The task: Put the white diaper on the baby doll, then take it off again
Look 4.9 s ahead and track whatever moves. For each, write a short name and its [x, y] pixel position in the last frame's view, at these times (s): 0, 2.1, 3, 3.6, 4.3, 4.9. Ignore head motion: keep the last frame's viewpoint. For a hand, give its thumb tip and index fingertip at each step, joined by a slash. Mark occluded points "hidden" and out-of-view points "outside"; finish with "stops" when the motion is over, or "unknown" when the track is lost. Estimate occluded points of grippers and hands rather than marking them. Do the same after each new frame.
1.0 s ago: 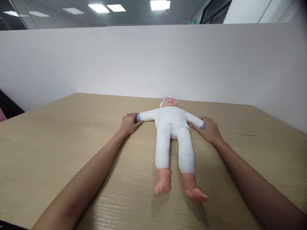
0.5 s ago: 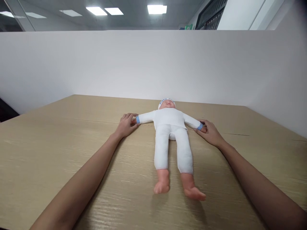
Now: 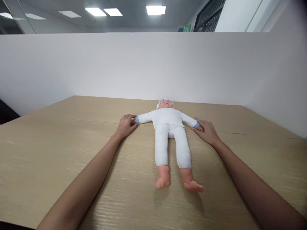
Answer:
baby doll in white outfit: [169, 124] [175, 135] stops
left hand: [138, 124]/[137, 118] outside unknown
right hand: [193, 128]/[193, 119] outside outside outside outside/[172, 203] outside/[173, 204]

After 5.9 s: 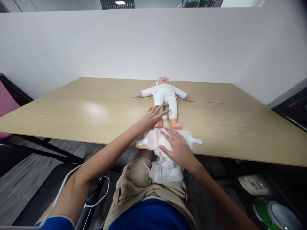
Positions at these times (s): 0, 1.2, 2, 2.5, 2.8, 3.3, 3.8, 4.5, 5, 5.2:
baby doll in white outfit: [165, 95] [161, 86] [157, 85] [160, 84] [163, 86] [162, 90] [160, 89] stops
white diaper: [166, 153] [167, 135] [164, 122] [163, 115] [163, 115] [163, 115] [163, 115] [163, 115] [163, 110] [163, 103]
left hand: [155, 121]/[169, 111] [172, 83]/[175, 76] [168, 79]/[172, 74] [172, 91]/[175, 84] [165, 103]/[171, 95] [147, 118]/[156, 110] [147, 114]/[157, 111] [157, 121]/[158, 111] [155, 109]/[155, 110] [156, 98]/[155, 101]
right hand: [160, 146]/[160, 132] [155, 121]/[155, 112] unknown

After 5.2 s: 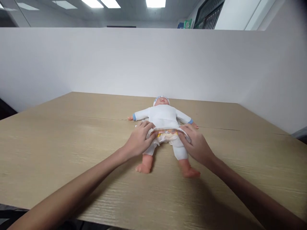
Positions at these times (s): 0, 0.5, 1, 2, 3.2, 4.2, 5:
white diaper: [166, 135] [164, 124] [161, 133] [163, 139] [160, 134] [160, 139] [161, 138]
left hand: [157, 131]/[155, 134] [158, 110]/[155, 114] [155, 118]/[152, 124] [177, 132]/[173, 124] [148, 123]/[150, 118] [146, 118]/[139, 128] [151, 119]/[150, 119]
right hand: [179, 132]/[176, 135] [170, 112]/[168, 115] [170, 120]/[169, 123] [186, 130]/[192, 138] [174, 137]/[169, 122] [149, 127]/[155, 125] [158, 122]/[162, 121]

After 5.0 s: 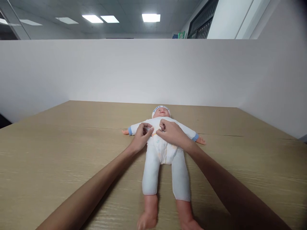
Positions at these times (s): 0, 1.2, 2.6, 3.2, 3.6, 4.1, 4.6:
left hand: [153, 128]/[151, 128] [167, 163]/[158, 164] [164, 161]/[157, 154] [164, 161]/[159, 161] [164, 161]/[159, 156] [166, 163]/[159, 164] [164, 159]/[164, 156]
right hand: [160, 131]/[165, 130] [172, 165]/[174, 163] [175, 163]/[177, 158] [176, 166]/[174, 162] [176, 159]/[181, 156] [178, 160]/[180, 165] [178, 160]/[180, 159]

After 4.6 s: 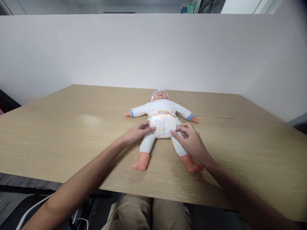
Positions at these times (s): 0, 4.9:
white diaper: [164, 125] outside
right hand: [171, 131]/[173, 132] outside

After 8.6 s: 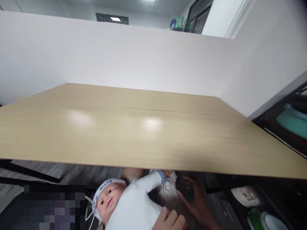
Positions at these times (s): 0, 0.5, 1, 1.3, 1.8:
baby doll in white outfit: hidden [135, 222] outside [180, 184] [166, 160]
right hand: [179, 191]/[182, 178] [146, 202]/[143, 191] [210, 207]/[197, 183] [199, 159]/[194, 151] [190, 150]/[192, 148]

